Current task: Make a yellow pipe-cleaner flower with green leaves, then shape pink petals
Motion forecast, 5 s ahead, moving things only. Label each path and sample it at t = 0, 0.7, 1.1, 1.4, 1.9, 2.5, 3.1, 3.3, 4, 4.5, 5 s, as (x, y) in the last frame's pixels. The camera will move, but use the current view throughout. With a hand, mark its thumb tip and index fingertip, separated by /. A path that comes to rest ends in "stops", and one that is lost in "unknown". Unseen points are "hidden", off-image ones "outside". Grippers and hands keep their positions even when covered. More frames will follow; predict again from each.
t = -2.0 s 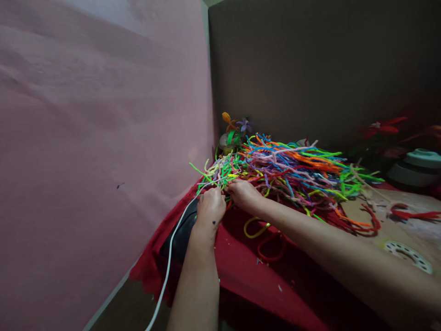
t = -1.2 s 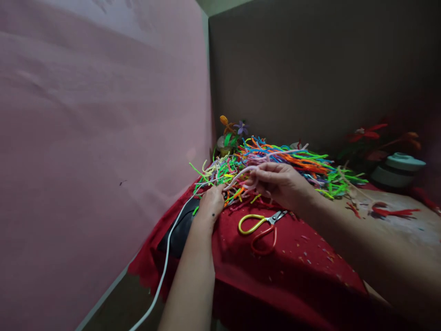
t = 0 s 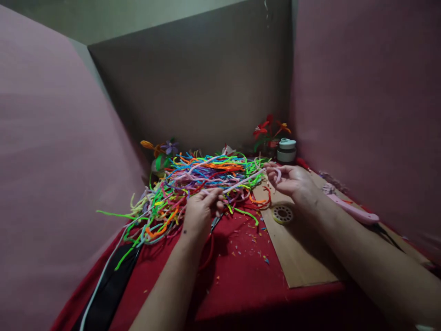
pale lilac-pink pipe cleaner: (247, 179) (273, 186) (230, 162) (120, 157) (127, 183) (134, 210) stops
peach-pink pipe cleaner: hidden hidden hidden hidden (257, 156) (200, 169) (234, 190) (228, 186) (223, 191) (222, 191) (229, 201)
left hand: (220, 188)/(222, 191) (258, 195)/(262, 195) (214, 172)/(216, 170) (109, 188)/(109, 181) (139, 202)/(136, 193) (218, 174)/(216, 174) (229, 187)/(230, 191) (231, 188)/(232, 189) (229, 185)/(233, 192) (226, 186)/(229, 187) (224, 185)/(228, 191)
right hand: (273, 172)/(270, 163) (289, 163)/(285, 161) (287, 158)/(283, 155) (257, 160)/(258, 159) (266, 162)/(263, 162) (240, 181)/(231, 182) (244, 176)/(240, 177) (240, 182)/(236, 185) (231, 200)/(242, 214) (232, 195)/(232, 204) (233, 196)/(232, 206)

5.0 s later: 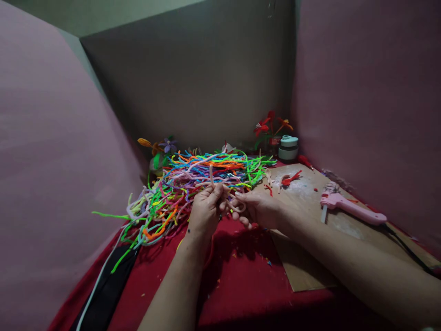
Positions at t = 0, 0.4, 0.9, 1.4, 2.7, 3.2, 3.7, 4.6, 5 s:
peach-pink pipe cleaner: (229, 201) (222, 192) (218, 195) (215, 196) (213, 187) (217, 188) (218, 190) (226, 192) (232, 186)
left hand: (224, 184)/(228, 190) (222, 182)/(226, 191) (215, 180)/(217, 187) (209, 179)/(215, 186) (232, 193)/(231, 196) (234, 197)/(233, 202) (229, 191)/(226, 196) (235, 195)/(232, 206) (235, 199)/(240, 198)
right hand: (234, 196)/(232, 207) (231, 205)/(232, 213) (232, 208)/(225, 213) (230, 216)/(225, 220) (232, 205)/(234, 209) (233, 213)/(233, 211) (230, 207)/(230, 211) (233, 203)/(235, 207) (234, 200)/(237, 206)

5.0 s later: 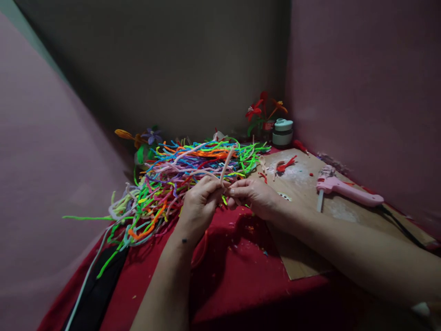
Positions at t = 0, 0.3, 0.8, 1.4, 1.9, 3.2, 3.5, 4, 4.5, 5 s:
peach-pink pipe cleaner: (223, 177) (223, 178) (219, 195) (230, 205) (224, 179) (224, 194) (221, 205) (227, 204) (231, 208) (234, 183)
left hand: (227, 190)/(232, 189) (226, 190)/(227, 191) (226, 199)/(220, 206) (225, 195)/(225, 200) (222, 186)/(219, 197) (220, 190)/(222, 196) (221, 189)/(223, 196) (221, 190)/(223, 196) (225, 191)/(226, 195) (239, 193)/(244, 203)
right hand: (226, 192)/(229, 198) (228, 195)/(231, 199) (230, 201)/(228, 207) (227, 196)/(229, 205) (223, 196)/(226, 205) (222, 199)/(226, 207) (222, 196)/(225, 204) (223, 204)/(226, 213) (222, 206)/(223, 213) (227, 185)/(230, 193)

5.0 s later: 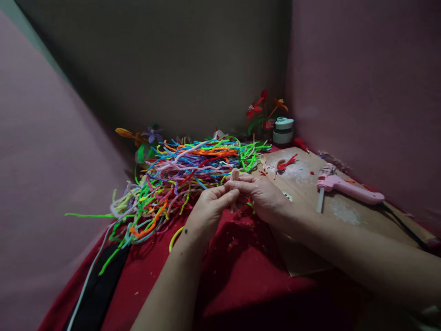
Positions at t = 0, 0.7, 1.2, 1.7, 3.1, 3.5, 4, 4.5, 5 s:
left hand: (240, 191)/(245, 201) (238, 186)/(240, 203) (237, 186)/(241, 199) (235, 193)/(235, 207) (229, 196)/(234, 195) (229, 194)/(229, 198) (232, 194)/(237, 188) (233, 190)/(223, 186) (234, 194)/(232, 188)
right hand: (228, 183)/(231, 190) (233, 178)/(231, 180) (231, 175)/(228, 181) (236, 174)/(233, 175) (231, 191)/(238, 197) (230, 192)/(234, 199) (228, 190)/(234, 199) (226, 191)/(229, 200) (229, 190)/(237, 194)

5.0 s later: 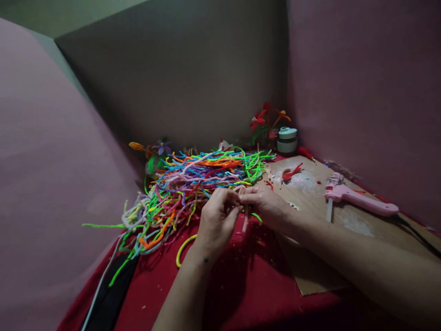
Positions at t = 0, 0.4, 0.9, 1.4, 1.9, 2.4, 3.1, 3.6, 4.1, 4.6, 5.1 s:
peach-pink pipe cleaner: (244, 197) (243, 193) (241, 193) (242, 194) (242, 192) (232, 189) (233, 190) (234, 191) (235, 192) (237, 189) (239, 197)
left hand: (241, 205)/(239, 198) (241, 202)/(234, 185) (238, 207)/(239, 196) (241, 213)/(242, 205) (241, 200)/(241, 207) (232, 194)/(229, 197) (237, 199)/(235, 200) (234, 200)/(236, 196) (238, 197)/(238, 194) (241, 198)/(239, 193) (238, 202)/(239, 203)
right hand: (236, 200)/(244, 204) (238, 196)/(240, 198) (239, 195)/(243, 196) (236, 193)/(244, 199) (237, 193)/(243, 200) (236, 209)/(239, 211) (241, 192)/(243, 194) (239, 195)/(242, 198) (237, 198)/(240, 202) (239, 188)/(240, 193) (235, 192)/(242, 199)

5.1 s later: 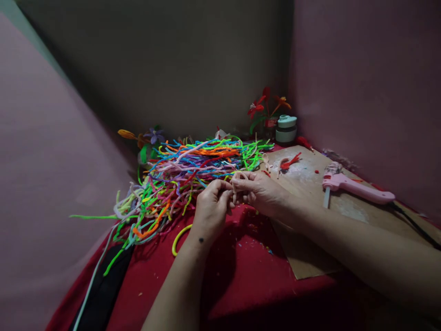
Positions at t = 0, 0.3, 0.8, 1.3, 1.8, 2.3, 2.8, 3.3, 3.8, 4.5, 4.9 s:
peach-pink pipe cleaner: (235, 187) (234, 189) (234, 185) (232, 185) (228, 193) (229, 195) (231, 199) (230, 199) (231, 197) (229, 201) (229, 201)
left hand: (234, 192)/(235, 193) (229, 194)/(228, 195) (229, 190)/(227, 185) (234, 195)/(234, 182) (228, 188)/(230, 185) (227, 193)/(229, 195) (226, 199)/(228, 203) (229, 198)/(228, 202) (232, 195)/(229, 198) stops
right hand: (231, 182)/(238, 188) (232, 183)/(241, 187) (230, 185)/(238, 191) (229, 192)/(237, 197) (226, 199)/(235, 207) (226, 207)/(232, 210) (230, 209)/(235, 214) (226, 206)/(237, 213) (227, 205)/(234, 214) stops

